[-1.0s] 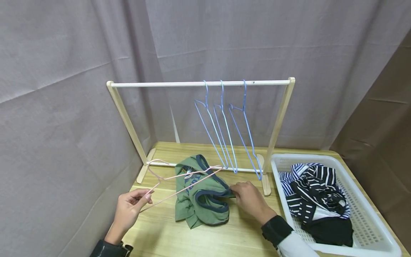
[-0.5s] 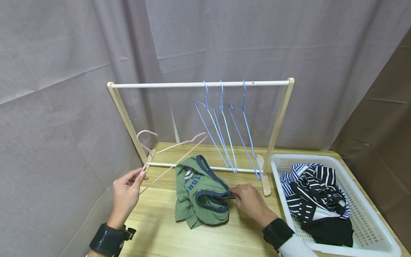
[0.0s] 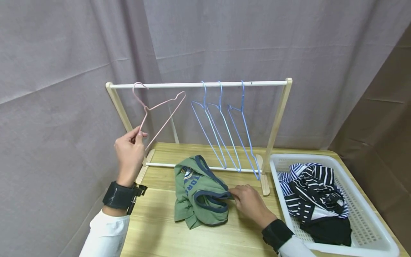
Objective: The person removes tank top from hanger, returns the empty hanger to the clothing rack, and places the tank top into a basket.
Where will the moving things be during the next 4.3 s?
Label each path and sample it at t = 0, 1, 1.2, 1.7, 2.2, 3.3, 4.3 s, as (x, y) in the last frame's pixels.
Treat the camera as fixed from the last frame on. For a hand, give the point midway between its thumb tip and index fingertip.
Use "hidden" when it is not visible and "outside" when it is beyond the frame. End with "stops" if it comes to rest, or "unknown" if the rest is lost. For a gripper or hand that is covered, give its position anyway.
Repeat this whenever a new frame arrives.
pink wire hanger: (156, 120) (165, 120) stops
left hand: (150, 129) (161, 122) (164, 124) (169, 129) (174, 170) (164, 192) (168, 194)
right hand: (237, 192) (236, 194) (236, 194) (226, 191) (207, 191) (203, 194) (212, 194)

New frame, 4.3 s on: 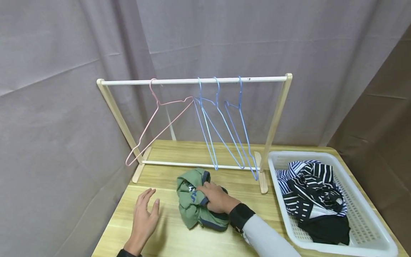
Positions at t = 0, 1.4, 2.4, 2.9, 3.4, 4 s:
green tank top with navy trim: (201, 199) (305, 180) (310, 192) (308, 196) stops
left hand: (165, 194) (165, 196) (167, 195) (169, 195) (172, 194) (174, 193)
right hand: (210, 193) (314, 174) (319, 183) (306, 188) stops

